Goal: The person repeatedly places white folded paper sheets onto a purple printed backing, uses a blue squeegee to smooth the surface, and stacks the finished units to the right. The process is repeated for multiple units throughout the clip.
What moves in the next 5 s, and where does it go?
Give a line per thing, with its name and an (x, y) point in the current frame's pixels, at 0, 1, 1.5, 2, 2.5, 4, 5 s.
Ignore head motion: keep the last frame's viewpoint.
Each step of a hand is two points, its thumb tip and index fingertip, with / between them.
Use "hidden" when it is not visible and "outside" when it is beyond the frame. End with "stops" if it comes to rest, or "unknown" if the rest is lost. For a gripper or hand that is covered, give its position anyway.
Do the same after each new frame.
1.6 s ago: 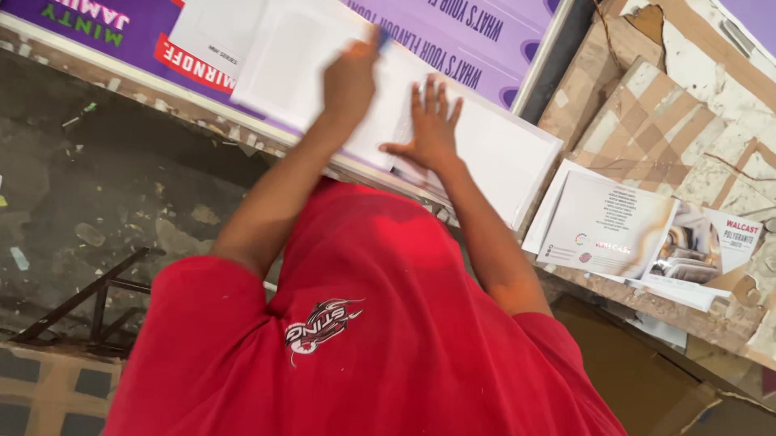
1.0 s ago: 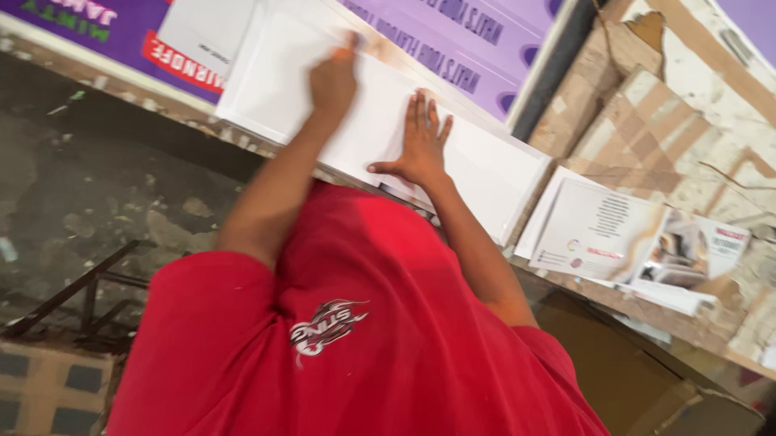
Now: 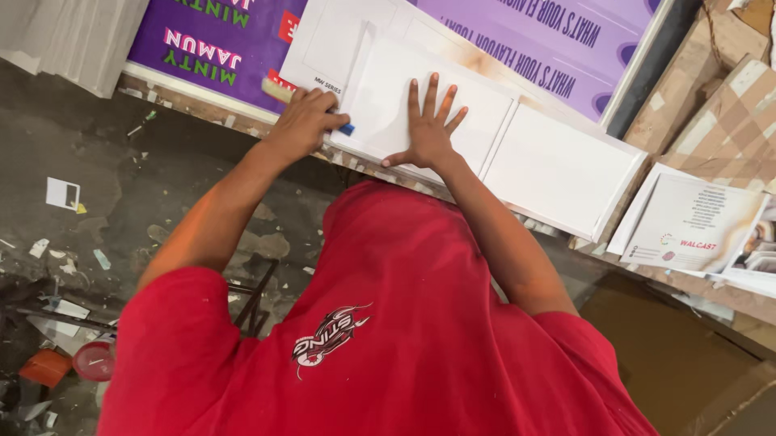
blue-tipped squeegee tool with cream handle: (309, 109) outside (319, 100) (269, 189) (279, 207) (305, 198) (490, 139)
white two-panel folder cover: (491, 139) (498, 126) (499, 135) (491, 123) (512, 116) (499, 84) (533, 95)
left hand: (328, 128)/(348, 123) (382, 7)/outside (343, 118)/(357, 109) (289, 197)/(301, 179) (290, 205)/(293, 192) (289, 172)/(294, 172) (486, 150)/(490, 120)
right hand: (383, 171)/(418, 85) (394, 159)/(423, 69) (387, 159)/(420, 69) (369, 155)/(331, 86) (369, 135)/(349, 87) (722, 132)/(743, 140) (506, 103)/(515, 69)

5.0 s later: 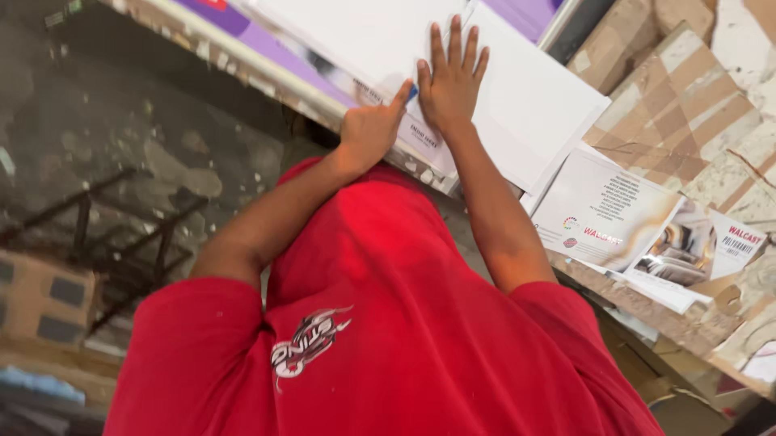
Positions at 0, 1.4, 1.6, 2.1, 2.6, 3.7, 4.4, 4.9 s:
blue-tipped squeegee tool with cream handle: (403, 102) (462, 25) (460, 25) outside outside hidden (216, 21) outside
white two-panel folder cover: (451, 61) (431, 71) (434, 71) (427, 71) (423, 76) (421, 78) (423, 93) (429, 86)
left hand: (397, 114)/(404, 81) (459, 35)/(464, 2) (458, 33)/outside outside outside unknown
right hand: (422, 64)/(436, 27) (403, 112)/(468, 36) (408, 117)/(470, 32) (406, 119)/(467, 27) (404, 116)/(466, 28) (301, 29)/outside (305, 31)/outside (304, 36)/outside

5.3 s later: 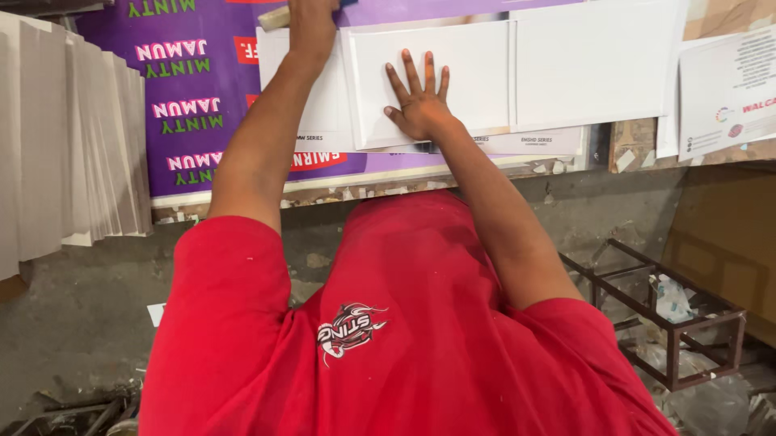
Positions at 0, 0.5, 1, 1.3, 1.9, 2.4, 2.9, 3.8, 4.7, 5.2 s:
blue-tipped squeegee tool with cream handle: (303, 11) (339, 163) (358, 153) (372, 162) (353, 206) (622, 141) (589, 112) (365, 113) (367, 110) (356, 115)
white two-panel folder cover: (510, 75) (516, 72) (522, 83) (529, 87) (556, 70) outside outside outside stops
long white printed sheet with marble pattern: (330, 103) (330, 103) (330, 103) (330, 103) (330, 103) (330, 103) (330, 103) (419, 77) (419, 71) (410, 74)
left hand: (332, 5)/(334, 4) (357, 171)/(368, 155) (354, 129)/(347, 132) (376, 132)/(371, 132) (355, 175)/(343, 163) (635, 116)/(627, 119) (596, 74)/(592, 78) (385, 113)/(355, 99) (388, 105)/(364, 101) (377, 113)/(353, 112)
right hand: (385, 111)/(388, 66) (390, 102)/(391, 58) (389, 110)/(389, 71) (404, 106)/(403, 77) (549, 115)/(544, 110) outside (733, 116)/(769, 118) (675, 71)/(635, 46) outside outside/(759, 98)

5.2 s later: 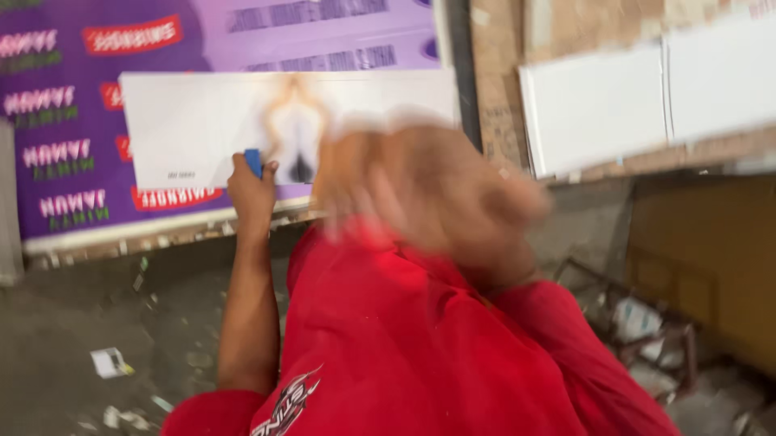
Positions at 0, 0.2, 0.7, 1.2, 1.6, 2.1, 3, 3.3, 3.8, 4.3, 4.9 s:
blue-tipped squeegee tool with cream handle: (253, 166) (263, 176) (261, 189) (275, 172) (279, 175) (278, 175) (274, 173) (276, 174) stops
long white printed sheet with marble pattern: (295, 126) (298, 137) (286, 148) (297, 138) (288, 140) (289, 141) (309, 133) (311, 135) stops
left hand: (275, 162)/(251, 163) (279, 170)/(257, 172) (277, 183)/(256, 188) (289, 171)/(269, 173) (290, 176)/(272, 178) (290, 175)/(270, 175) (293, 169)/(271, 175) (295, 171)/(273, 177) stops
right hand: (493, 200)/(387, 198) (346, 133)/(348, 109) (374, 178)/(399, 121) (369, 178)/(382, 129) (376, 178)/(388, 134) (374, 183)/(387, 138) (381, 185)/(390, 134) (384, 186)/(392, 135) (387, 187)/(394, 135) (396, 165)/(408, 127) (563, 117)/(648, 107)

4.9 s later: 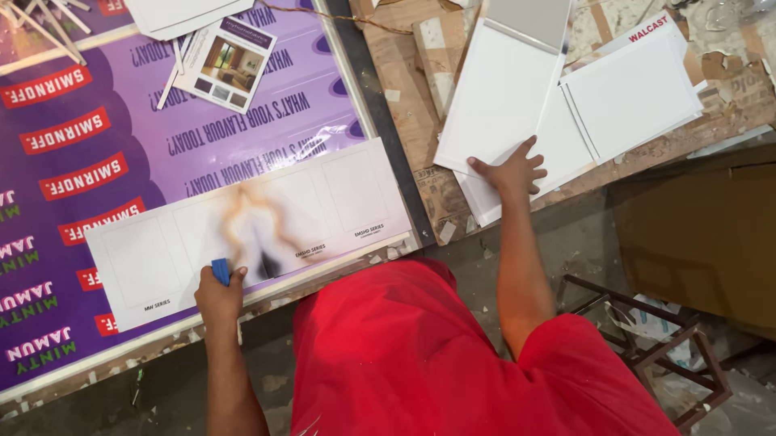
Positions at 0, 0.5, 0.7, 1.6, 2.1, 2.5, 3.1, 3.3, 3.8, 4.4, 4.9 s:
blue-tipped squeegee tool with cream handle: (222, 275) (272, 272) (309, 236) (95, 293) (248, 241) (268, 247) (148, 285) (193, 249) (241, 203) (139, 208) (118, 306)
white and grey two-panel folder cover: (512, 55) (486, 54) (417, 102) (267, 216) (263, 207) (260, 210) (266, 214) (266, 215) (263, 213) (269, 217) (268, 209)
long white printed sheet with marble pattern: (251, 230) (73, 307) stops
left hand: (242, 265)/(220, 275) (280, 239)/(277, 243) (305, 198)/(311, 195) (127, 284)/(104, 283) (258, 264)/(244, 251) (267, 260)/(262, 257) (156, 294)/(145, 293) (195, 253)/(187, 249) (246, 184)/(233, 175) (130, 209)/(132, 211) (139, 287)/(145, 284)
right hand: (472, 161)/(540, 139) (468, 133)/(467, 128) (363, 196)/(364, 183) (396, 203)/(397, 200) (321, 223)/(321, 202) (266, 237)/(254, 211) (269, 241)/(254, 213) (269, 224)/(262, 194) (264, 205)/(253, 169) (266, 203)/(257, 168) (225, 232)/(220, 186)

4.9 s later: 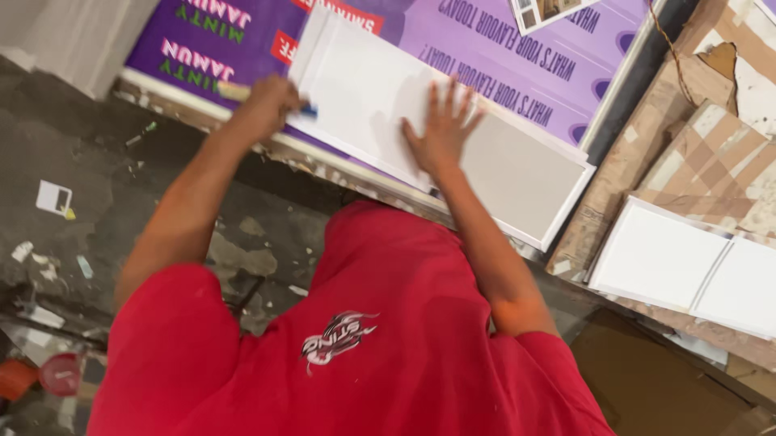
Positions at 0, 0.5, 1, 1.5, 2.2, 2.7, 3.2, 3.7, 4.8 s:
blue-tipped squeegee tool with cream handle: (267, 99) (303, 32) (310, 34) (281, 122) (322, 130) (404, 33) (400, 110) (398, 148) (421, 139)
white and grey two-panel folder cover: (436, 136) (444, 142) (449, 137) (458, 138) (463, 139) (480, 94) (485, 67) (455, 133) (455, 108)
left hand: (296, 100)/(302, 103) (329, 42)/(339, 38) (337, 50)/(345, 42) (303, 140)/(314, 129) (331, 103)/(322, 103) (379, 58)/(384, 48) outside (398, 136)/(398, 121) (407, 146)/(414, 120)
right hand: (403, 125)/(436, 86) (370, 138)/(399, 93) (374, 133)/(404, 92) (385, 130)/(414, 89) (396, 161)/(426, 93) unknown

